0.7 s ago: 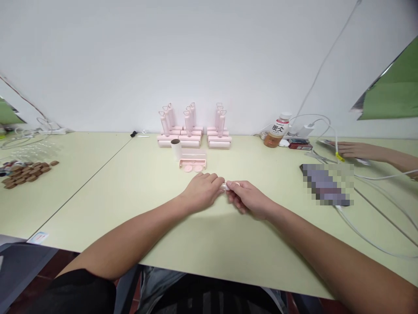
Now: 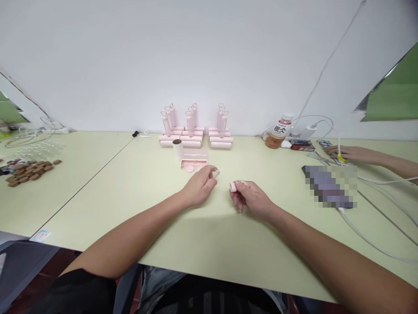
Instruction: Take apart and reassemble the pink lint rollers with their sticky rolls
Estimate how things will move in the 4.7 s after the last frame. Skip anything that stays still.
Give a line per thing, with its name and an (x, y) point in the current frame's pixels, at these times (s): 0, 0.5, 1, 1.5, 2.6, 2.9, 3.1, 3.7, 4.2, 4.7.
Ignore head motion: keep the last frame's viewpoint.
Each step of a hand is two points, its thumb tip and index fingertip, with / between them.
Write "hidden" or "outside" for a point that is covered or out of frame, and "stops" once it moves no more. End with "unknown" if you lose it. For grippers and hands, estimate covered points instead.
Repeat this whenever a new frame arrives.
clear handle tube: (212, 176) (173, 158) (170, 150) (172, 151) (174, 150) (174, 151) stops
pink heart-loop handle cap: (233, 187) (228, 188) (223, 184) (177, 137) (175, 142) stops
pink lint roller frame: (221, 140) (221, 140) (221, 140) (221, 140) (216, 140) (218, 140) (220, 143) (225, 158) (232, 158) (217, 146)
clear roller cover: (221, 146) (221, 146) (221, 146) (221, 146) (216, 145) (218, 145) (219, 149) (223, 164) (228, 164) (242, 153)
clear handle tube: (223, 127) (223, 127) (223, 127) (223, 127) (224, 123) (224, 127) (226, 133) (227, 142) (233, 140) (200, 142)
pink heart-loop handle cap: (225, 114) (225, 114) (225, 114) (225, 114) (224, 113) (226, 115) (229, 121) (230, 128) (239, 128) (216, 132)
left hand: (213, 180)/(217, 178) (179, 166)/(180, 163) (176, 154)/(171, 144) (179, 156)/(172, 147) (178, 156)/(172, 145) (176, 147)/(164, 134) (177, 142)/(171, 135) (218, 175)/(216, 153) (228, 151)/(226, 150) (205, 141)/(202, 146)
right hand: (232, 181)/(234, 197) (224, 187)/(233, 196) (219, 182)/(231, 190) (178, 143)/(185, 143) (220, 131)/(222, 130) (219, 141)/(224, 138) (221, 146)/(224, 142) (239, 154)/(235, 154) (235, 168)/(233, 154) (233, 159)/(231, 147)

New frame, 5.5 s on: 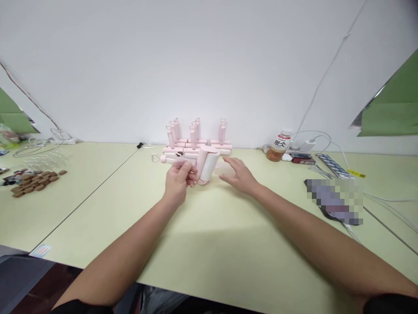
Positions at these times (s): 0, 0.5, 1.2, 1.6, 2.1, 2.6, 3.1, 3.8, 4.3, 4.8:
pink lint roller frame: (202, 162) (249, 184) (240, 200) (238, 200) (228, 210) stops
white sticky roll: (209, 167) (261, 183) (247, 189) (248, 183) (243, 189) (244, 192) (244, 188) (236, 183) (236, 183) (228, 179)
round pink end cap: hidden hidden hidden hidden (227, 184) (226, 190) (221, 191) stops
round pink end cap: hidden hidden hidden hidden hidden hidden hidden (248, 187) (246, 189) (234, 193)
clear handle tube: (183, 160) (232, 184) (230, 214) (231, 217) (232, 235) stops
pink heart-loop handle cap: (159, 159) (212, 183) (216, 233) (220, 239) (234, 266) stops
left hand: (194, 161)/(194, 168) (212, 170)/(209, 173) (232, 186)/(230, 179) (228, 187)/(227, 180) (223, 191)/(220, 186) (225, 192)/(227, 188) (220, 193)/(220, 188) (222, 180)/(218, 184) (222, 181)/(218, 184) (218, 173)/(216, 175)
right hand: (218, 176)/(219, 160) (249, 183)/(251, 187) (240, 196)/(237, 192) (242, 187)/(241, 186) (238, 196)/(235, 183) (239, 199)/(234, 188) (242, 186)/(240, 182) (247, 185)/(240, 180) (244, 188)/(239, 181) (241, 191)/(237, 180)

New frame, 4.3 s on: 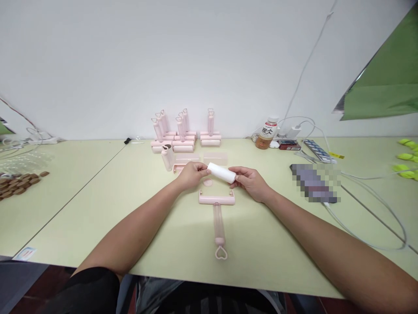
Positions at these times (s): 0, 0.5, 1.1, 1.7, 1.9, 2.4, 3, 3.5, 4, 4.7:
pink lint roller frame: (217, 200) (217, 200) (217, 200) (217, 200) (217, 200) (224, 200) (217, 174) (211, 193) (213, 186) (216, 192)
white sticky roll: (222, 173) (214, 169) (236, 153) stops
round pink end cap: (234, 178) (224, 183) hidden hidden hidden (223, 181) hidden hidden hidden hidden
clear handle tube: (218, 222) (218, 222) (218, 222) (218, 222) (218, 222) (219, 224) (225, 185) (224, 192) (228, 184) (233, 186)
left hand: (211, 172)/(208, 175) (207, 164)/(205, 167) (243, 195)/(227, 197) (239, 190)/(228, 190) (238, 190)/(228, 189) (221, 198)/(218, 198) (217, 181)/(210, 182) (223, 189)/(220, 194) (225, 181)/(223, 181) (225, 185)/(232, 186)
right hand: (232, 177)/(228, 171) (231, 180)/(226, 171) (233, 157)/(237, 152) (242, 158)/(244, 151) (241, 166)/(236, 163) (234, 180)/(225, 180) (226, 192)/(227, 189) (226, 197)/(229, 200) (228, 186)/(229, 189) (230, 188)/(233, 193)

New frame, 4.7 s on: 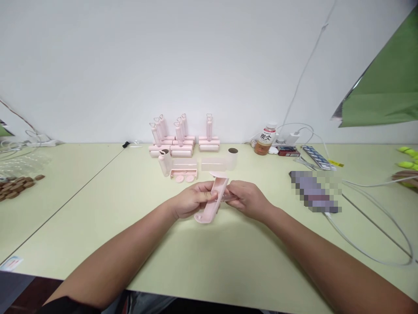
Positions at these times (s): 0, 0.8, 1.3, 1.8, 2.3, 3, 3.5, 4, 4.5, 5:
pink lint roller frame: (213, 200) (206, 187) (222, 177) (219, 177) (218, 177) (214, 175) stops
round pink end cap: hidden (220, 188) hidden hidden hidden (220, 179) stops
clear handle tube: (229, 194) (241, 181) (212, 206) (210, 198) (211, 193) (212, 189) (213, 189) (214, 195) (214, 194) (213, 184)
left hand: (221, 193)/(228, 194) (214, 186)/(217, 191) (219, 171)/(217, 173) (214, 174)/(213, 174) (208, 183)/(207, 184) (205, 179)/(205, 182) (206, 175)/(206, 179) (211, 197)/(212, 190) (219, 198)/(215, 196) (210, 188)/(212, 180)
right hand: (227, 195)/(230, 201) (238, 182)/(239, 186) (217, 208)/(211, 206) (215, 204)/(213, 202) (216, 200)/(216, 199) (218, 196)/(217, 194) (219, 194)/(219, 194) (217, 200)/(216, 197) (216, 189)/(222, 196) (226, 184)/(221, 196)

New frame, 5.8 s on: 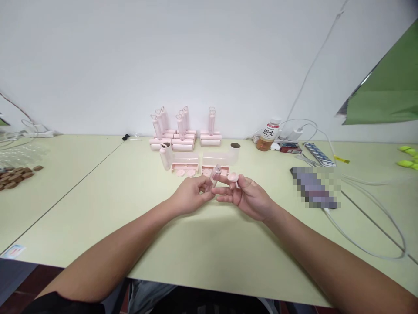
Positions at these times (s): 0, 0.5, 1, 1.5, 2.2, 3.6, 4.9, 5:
clear handle tube: (215, 175) (200, 177) (199, 179) (216, 173) (224, 182) (215, 173) (236, 159) (234, 160)
pink heart-loop handle cap: (233, 178) (225, 185) (223, 187) (237, 180) (233, 183) (238, 175) (242, 156) (240, 159)
left hand: (215, 193)/(212, 192) (218, 186)/(215, 177) (216, 174)/(216, 183) (228, 186)/(226, 193) (231, 189)/(223, 183) (223, 175)/(217, 171) (221, 186)/(222, 181) (216, 162)/(217, 160)
right hand: (237, 174)/(232, 190) (222, 186)/(223, 197) (220, 189)/(226, 200) (230, 174)/(236, 193) (231, 176)/(233, 194) (235, 173)/(243, 184) (232, 160)/(237, 162) (231, 161)/(235, 164)

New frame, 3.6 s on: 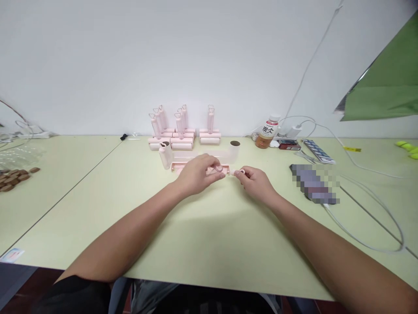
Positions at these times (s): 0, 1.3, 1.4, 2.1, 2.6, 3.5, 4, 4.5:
clear handle tube: (216, 171) (236, 157) stops
pink heart-loop handle cap: (238, 173) (242, 154) (240, 157) (240, 162) stops
pink lint roller with heart handle: (210, 136) (210, 136) (210, 136) (212, 136) (230, 146) (176, 171) (175, 170) (224, 181)
clear roller cover: (210, 140) (210, 140) (210, 140) (212, 141) (236, 156) (222, 183) (214, 176) (209, 178)
left hand: (223, 173)/(217, 170) (221, 184)/(223, 179) (217, 161)/(217, 159) (213, 120)/(211, 115) (201, 111)/(197, 117) (167, 154)/(169, 161) (165, 154)/(166, 161) (206, 188)/(205, 172)
right hand: (235, 171)/(244, 182) (232, 158)/(237, 161) (231, 159)/(235, 163) (242, 177)/(240, 177) (230, 167)/(228, 161) (227, 188)/(224, 175) (217, 182)/(215, 170) (227, 176)/(222, 168)

